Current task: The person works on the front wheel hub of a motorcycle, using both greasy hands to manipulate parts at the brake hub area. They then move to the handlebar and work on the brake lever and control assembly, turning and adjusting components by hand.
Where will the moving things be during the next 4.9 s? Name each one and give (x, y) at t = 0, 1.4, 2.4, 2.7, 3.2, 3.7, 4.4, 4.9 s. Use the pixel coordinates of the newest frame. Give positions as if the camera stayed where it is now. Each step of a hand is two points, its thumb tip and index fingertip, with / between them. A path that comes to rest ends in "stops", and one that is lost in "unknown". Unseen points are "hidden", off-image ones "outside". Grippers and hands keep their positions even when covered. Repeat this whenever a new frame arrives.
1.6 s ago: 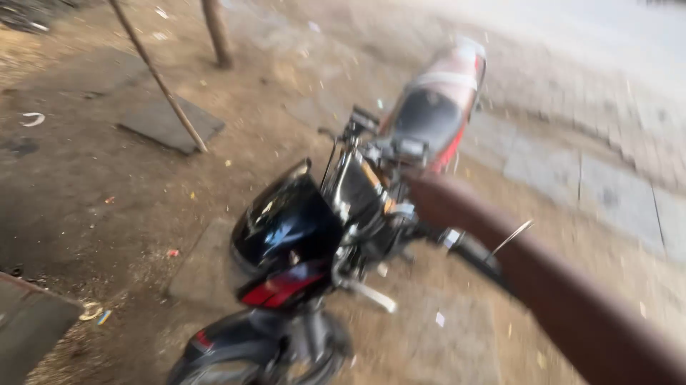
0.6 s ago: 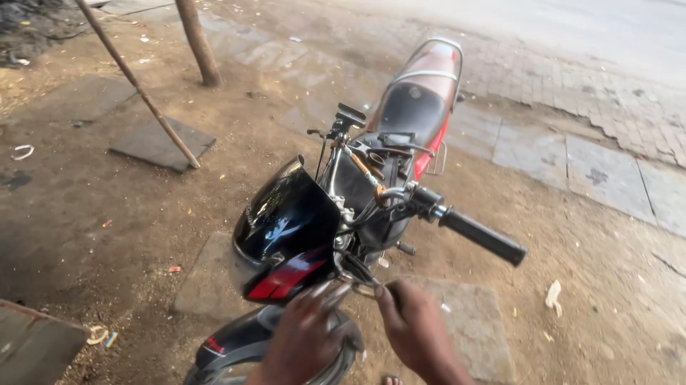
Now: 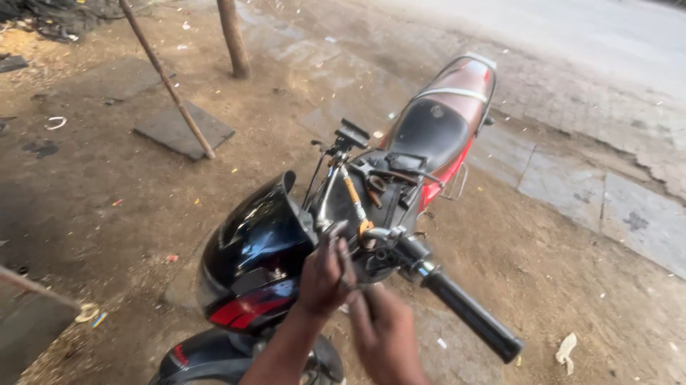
black control cable: (348, 267) (355, 264) (355, 264) (357, 273) (350, 260) (345, 253) (343, 246) (340, 255)
left hand: (342, 240)/(343, 220) (347, 267)/(347, 242) (340, 253)/(350, 246) (342, 271)/(346, 267) (335, 251)/(339, 245) (330, 247)/(336, 241) (331, 243)/(334, 238) (328, 250)/(333, 243)
right hand: (351, 298)/(354, 304) (362, 275)/(364, 282) (360, 275)/(361, 286) (371, 290)/(371, 294) (357, 279)/(360, 287) (352, 275)/(358, 284) (361, 294)/(368, 294) (344, 275)/(368, 256)

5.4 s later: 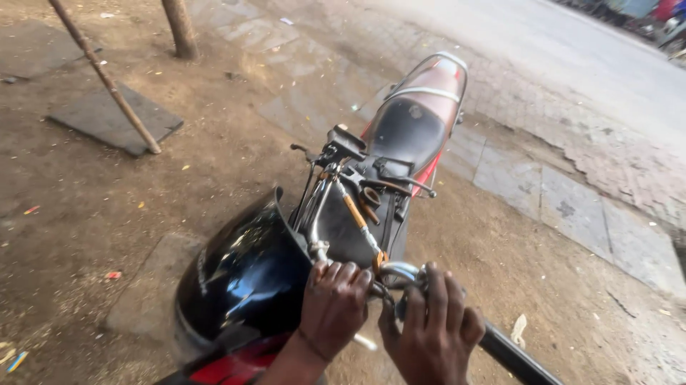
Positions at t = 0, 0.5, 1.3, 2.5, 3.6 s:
black control cable: (377, 289) (386, 292) (401, 287) (376, 288) (382, 283)
left hand: (366, 285)/(366, 277) (369, 287)/(370, 277) (376, 286)/(381, 267) (361, 357)/(357, 343) (429, 320)/(439, 330)
right hand: (391, 306)/(415, 293) (394, 333)/(420, 306) (483, 355)/(500, 316) (407, 333)/(420, 328) (460, 365)/(461, 358)

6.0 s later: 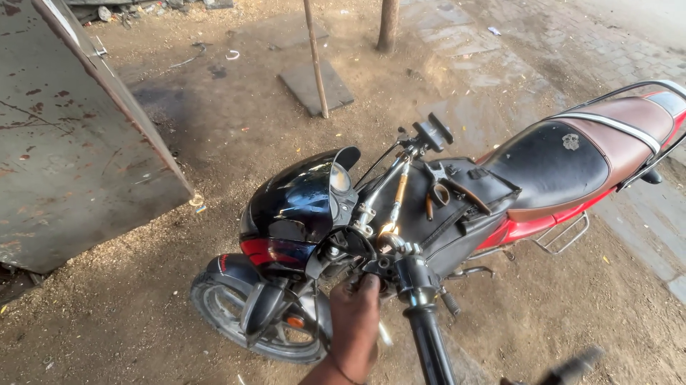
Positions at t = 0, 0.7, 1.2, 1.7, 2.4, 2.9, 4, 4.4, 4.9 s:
silver and black handlebar lever: hidden hidden (356, 287) (346, 272) (310, 235) (298, 216) (290, 195) (286, 191) (285, 187)
black control cable: (352, 232) (357, 246) (365, 240) (358, 236) (354, 251) (355, 245) (348, 239) stops
left hand: (373, 279)/(376, 290) (362, 279)/(374, 291) (373, 277)/(391, 283) (358, 272)/(376, 269) (347, 283)/(364, 283) (348, 279)/(372, 275) (354, 281)/(373, 273) (336, 276)/(351, 277) (348, 271)/(354, 287)

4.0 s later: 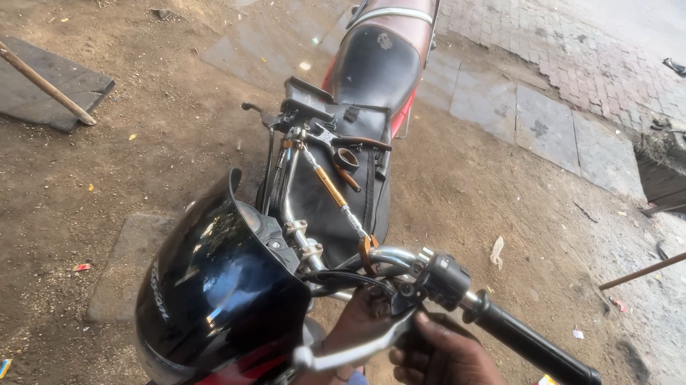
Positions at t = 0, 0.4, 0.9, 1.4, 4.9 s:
silver and black handlebar lever: (377, 342) (368, 344) (361, 334) (370, 328) hidden
black control cable: (348, 276) (350, 277) (353, 278) (362, 271) hidden
left hand: (403, 316)/(406, 291) (386, 329)/(396, 314) (403, 318)/(414, 323) (410, 313)/(415, 309) unknown
right hand: (416, 320)/(409, 325) (412, 326)/(409, 327) (422, 323)/(412, 339) (429, 314)/(424, 323) (476, 264)/(469, 256)

